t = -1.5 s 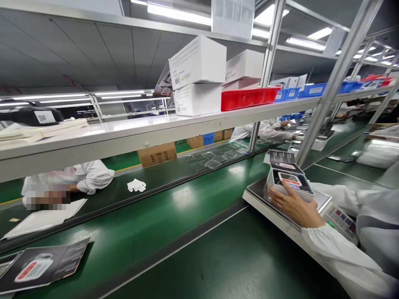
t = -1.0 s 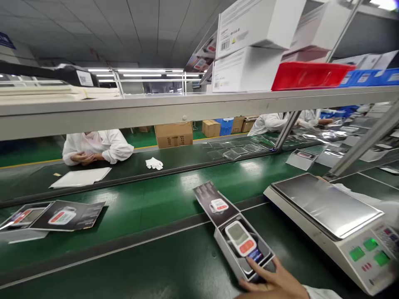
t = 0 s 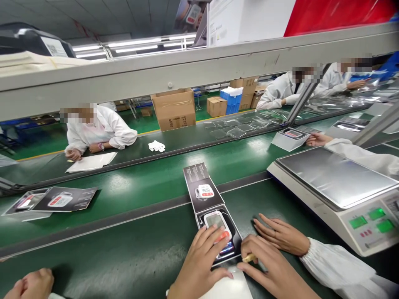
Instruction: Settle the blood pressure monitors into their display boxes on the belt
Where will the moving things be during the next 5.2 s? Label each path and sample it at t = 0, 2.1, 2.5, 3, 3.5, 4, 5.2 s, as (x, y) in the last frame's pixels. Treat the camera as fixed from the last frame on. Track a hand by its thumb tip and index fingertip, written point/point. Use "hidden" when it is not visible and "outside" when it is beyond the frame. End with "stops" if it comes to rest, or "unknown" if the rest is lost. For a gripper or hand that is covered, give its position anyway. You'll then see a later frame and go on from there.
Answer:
blood pressure monitor in open display box: (218, 231) (73, 201) stops
blood pressure monitor in open display box: (290, 138) (290, 138) (229, 225) (227, 225) (185, 235) (149, 243) (149, 243)
blood pressure monitor in open display box: hidden hidden (326, 133) (326, 133) (326, 133) (326, 133) (238, 221)
small yellowish hand tool: (249, 258) hidden (280, 291) (254, 245) (253, 285) outside (286, 271)
left hand: (234, 280)/(230, 238) outside/(224, 295) (242, 264)/(236, 234) (238, 254)/(239, 231) (186, 257)/(192, 239) outside (240, 255)/(245, 235)
right hand: (238, 262)/(246, 263) (252, 260)/(243, 259) (265, 268)/(267, 276) (249, 247)/(253, 248) (240, 285)/(236, 266) outside (281, 270)/(280, 278)

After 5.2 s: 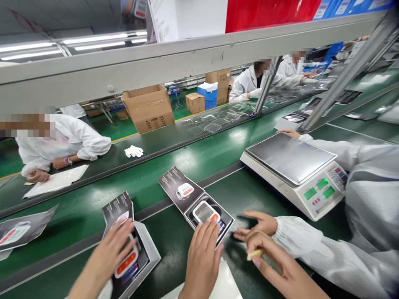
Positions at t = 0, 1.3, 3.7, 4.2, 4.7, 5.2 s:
blood pressure monitor in open display box: (208, 218) (91, 280) hidden hidden hidden (15, 231)
blood pressure monitor in open display box: hidden (270, 145) (270, 145) (270, 145) (222, 188) (193, 214)
small yellowish hand tool: (254, 254) outside hidden hidden (249, 243) (213, 229)
left hand: (218, 248)/(221, 228) (127, 289)/(127, 275) unknown
right hand: (250, 255)/(250, 262) outside (260, 187)/(257, 179) (219, 232)/(223, 225) (236, 230)/(238, 233) (206, 229)/(212, 231)

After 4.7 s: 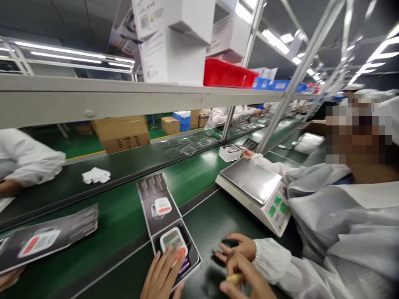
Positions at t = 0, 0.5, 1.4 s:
blood pressure monitor in open display box: (204, 216) (172, 254) outside
small yellowish hand tool: (234, 278) (196, 270) outside
right hand: (219, 264)/(222, 267) (189, 271)/(195, 273) outside

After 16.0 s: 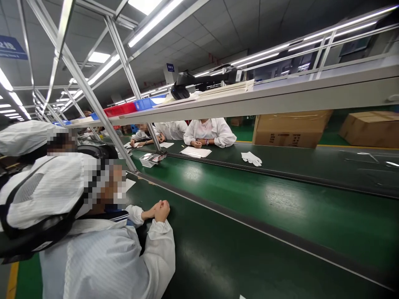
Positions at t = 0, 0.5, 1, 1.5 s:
left hand: (170, 203)/(171, 207) (167, 204)/(171, 208) outside outside

